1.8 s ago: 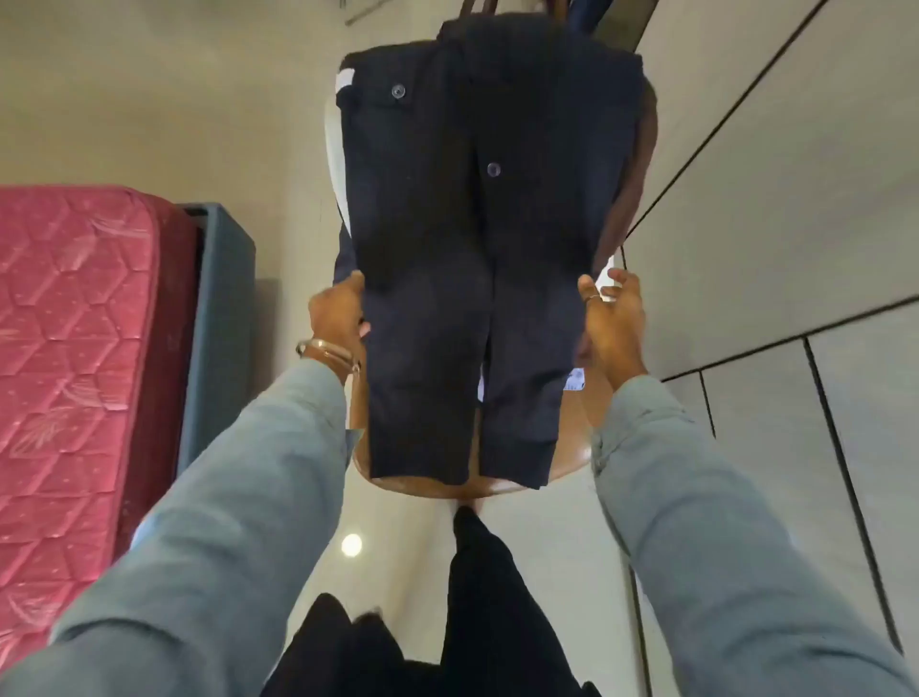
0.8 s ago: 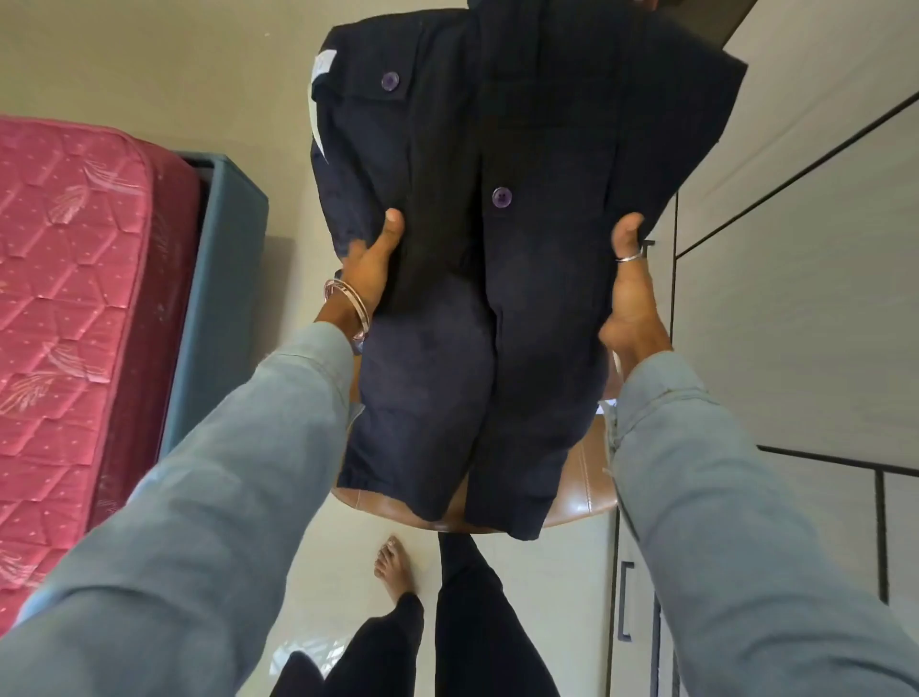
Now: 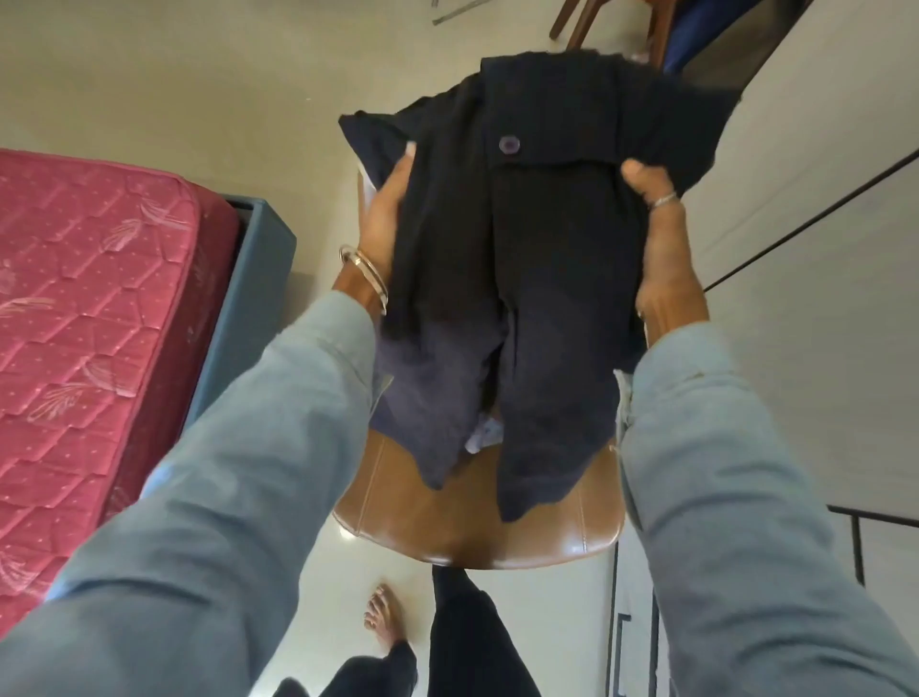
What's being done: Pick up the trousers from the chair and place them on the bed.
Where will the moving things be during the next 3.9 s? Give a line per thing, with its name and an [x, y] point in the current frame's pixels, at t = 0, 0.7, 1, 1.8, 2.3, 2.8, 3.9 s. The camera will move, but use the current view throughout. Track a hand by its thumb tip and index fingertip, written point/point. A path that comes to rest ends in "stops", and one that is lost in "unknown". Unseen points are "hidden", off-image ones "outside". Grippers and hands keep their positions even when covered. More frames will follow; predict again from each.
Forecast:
dark navy cargo trousers: [517, 259] [21, 619] outside outside outside outside outside
pile of assorted shirts: [485, 428] hidden hidden hidden hidden outside outside

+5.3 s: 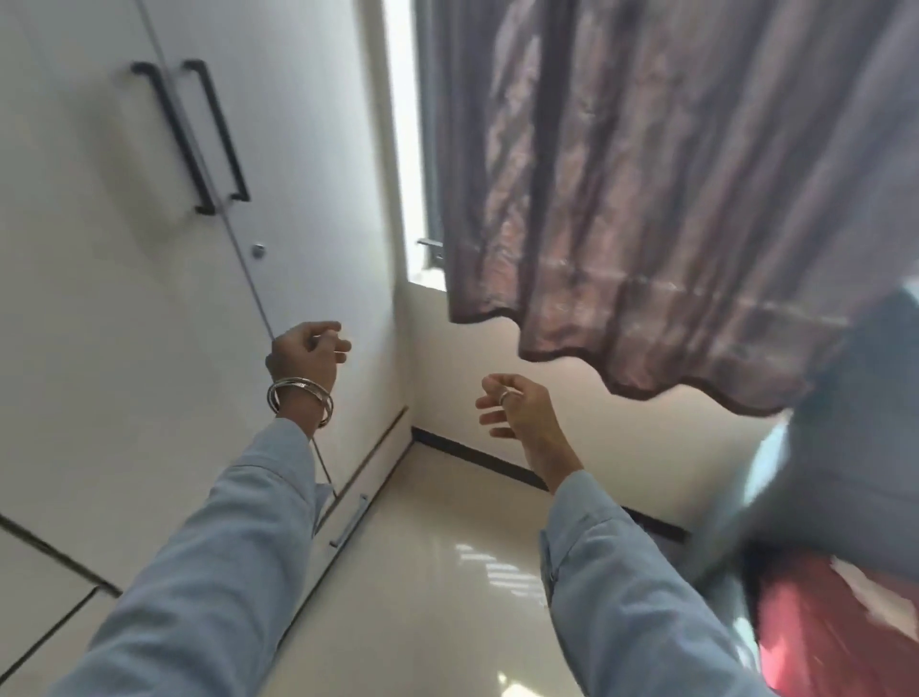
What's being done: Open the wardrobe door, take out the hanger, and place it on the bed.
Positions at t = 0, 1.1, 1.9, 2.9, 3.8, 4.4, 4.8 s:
pale wardrobe door with black handle and keyhole: [302, 187] [275, 137] [413, 154] [470, 136] [429, 295] stops
pale wardrobe door with black handle: [115, 287] [115, 287] [115, 287] [115, 287] outside [85, 319] outside
left hand: [329, 336]/[342, 328] [151, 129]/[160, 127] [418, 139]/[415, 126] [455, 183]/[462, 176] [181, 131]/[202, 141] [193, 194]/[266, 226] [43, 297]/[118, 288]
right hand: [485, 381]/[484, 385] [230, 163]/[224, 183] [434, 165]/[430, 176] [501, 156]/[511, 140] [215, 227]/[198, 193] [300, 319]/[300, 290] [269, 462]/[186, 383]

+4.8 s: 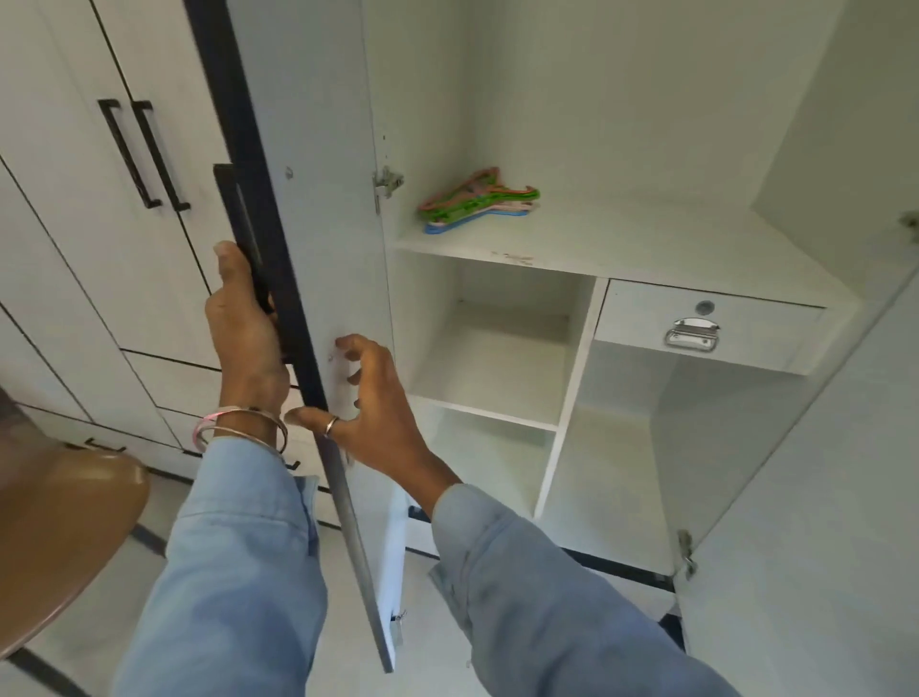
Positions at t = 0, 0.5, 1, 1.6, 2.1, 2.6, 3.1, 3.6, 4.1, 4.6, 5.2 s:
bunch of colourful plastic hangers: [477, 201] [477, 201] [477, 201] [477, 201] [477, 201] [475, 196] [486, 194] [506, 160] [608, 178] [825, 277] hidden
pale wardrobe door with black handle: [323, 287] [304, 283] [330, 283] [279, 234] [279, 234] [279, 234] hidden hidden hidden hidden hidden
left hand: [225, 245]/[294, 264] [91, 219]/[152, 249] [57, 243]/[81, 237] [421, 295]/[431, 293] [463, 207]/[466, 212] [500, 223]/[482, 203] [495, 216]/[481, 202] [506, 174]/[502, 171] [608, 141]/[602, 151] [813, 274]/[832, 293] unknown
right hand: [292, 415]/[340, 341] [191, 409]/[256, 337] [170, 395]/[226, 348] [454, 340]/[457, 328] [541, 238]/[531, 218] [531, 181]/[535, 181] [555, 192]/[546, 191] [556, 198]/[551, 195] [656, 164]/[655, 166] outside unknown

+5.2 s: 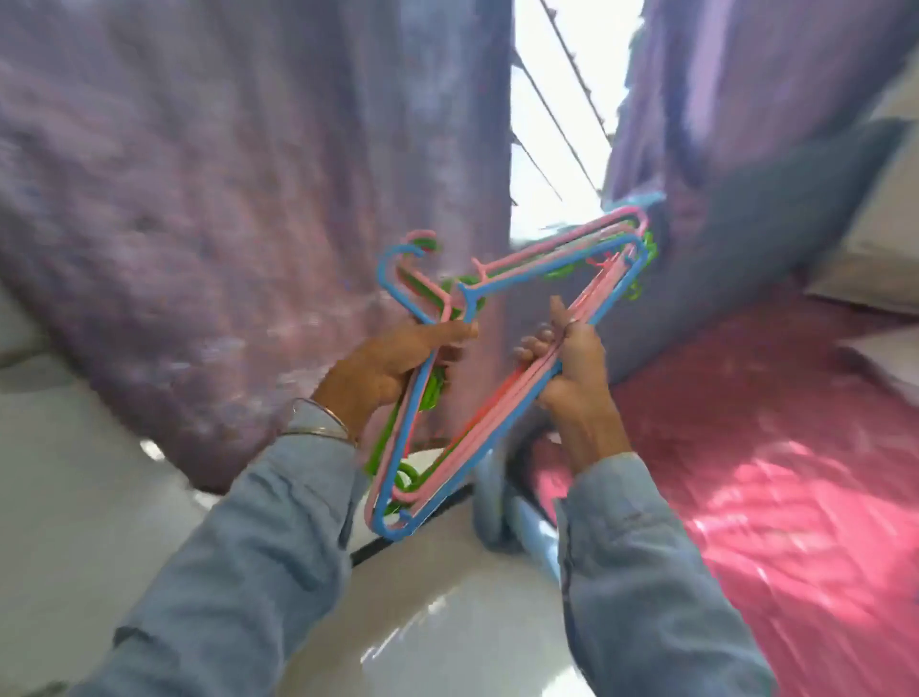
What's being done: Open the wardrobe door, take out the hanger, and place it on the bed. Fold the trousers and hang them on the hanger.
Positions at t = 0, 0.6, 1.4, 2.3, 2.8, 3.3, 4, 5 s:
bunch of colourful plastic hangers: [488, 359] [785, 459] [695, 466] [629, 444] [629, 428] stops
left hand: [477, 332]/[471, 337] [754, 447]/[754, 448] [689, 448]/[690, 455] [600, 442]/[586, 447] [596, 432]/[589, 429] [727, 450]/[718, 451] outside outside
right hand: [547, 301]/[557, 326] [869, 435]/[879, 447] [715, 482]/[720, 472] [635, 454]/[642, 448] [647, 462]/[650, 461] [782, 523]/[784, 509] outside outside

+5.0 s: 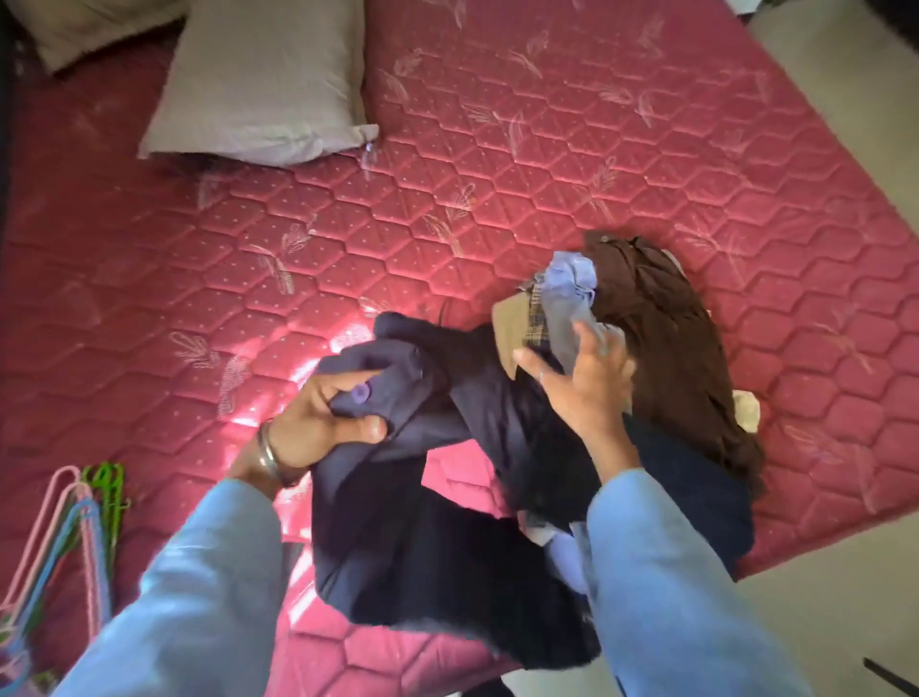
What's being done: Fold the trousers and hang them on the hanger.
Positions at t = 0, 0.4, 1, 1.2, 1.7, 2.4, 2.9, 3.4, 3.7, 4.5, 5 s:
dark navy cargo trousers: [459, 460] [345, 589] [331, 566] [333, 572] [340, 560] [242, 498] hidden hidden hidden hidden hidden
left hand: [397, 440]/[401, 402] [228, 631]/[208, 620] [158, 643]/[168, 634] [198, 570]/[200, 557] [305, 451]/[287, 442] [115, 330]/[101, 291] unknown
right hand: [520, 351]/[571, 331] [425, 505]/[430, 528] [451, 569]/[463, 570] [395, 510]/[423, 508] [398, 488]/[422, 452] [385, 374]/[402, 356] unknown

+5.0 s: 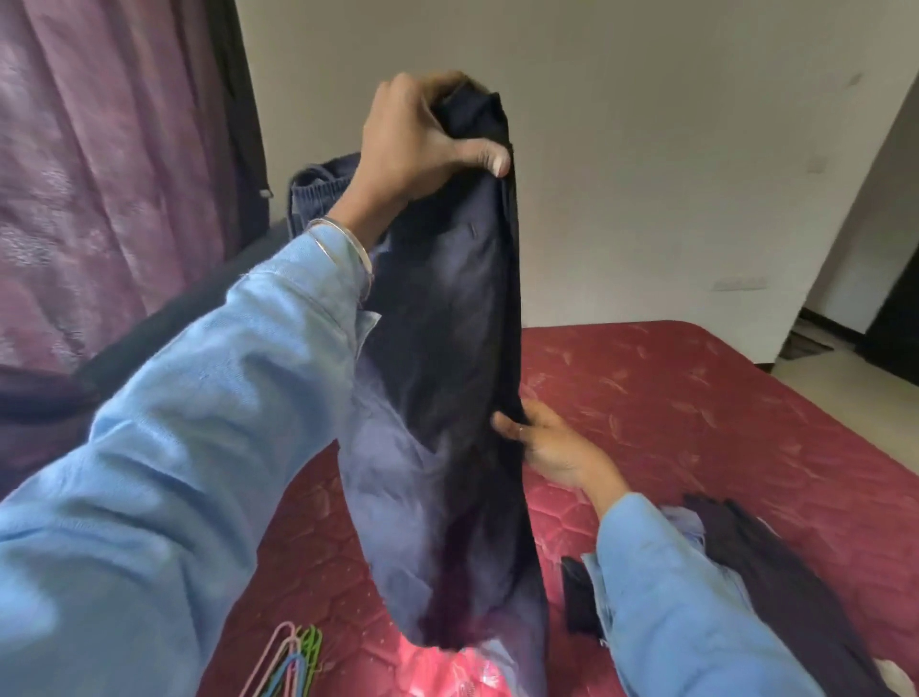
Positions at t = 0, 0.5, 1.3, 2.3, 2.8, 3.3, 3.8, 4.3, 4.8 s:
dark navy cargo trousers: [438, 395] [416, 371] [422, 399] [408, 399] [513, 404] outside [440, 690] outside [501, 690]
left hand: [526, 151]/[485, 112] [449, 130]/[417, 94] [417, 159]/[354, 164] [441, 172]/[392, 136] [335, 400]/[326, 373] outside outside outside [616, 680]/[575, 636]
right hand: [481, 427]/[471, 411] [499, 386]/[507, 381] [542, 434]/[531, 406] [485, 442]/[489, 437] [603, 426]/[611, 395] outside outside outside [579, 626]/[574, 612]

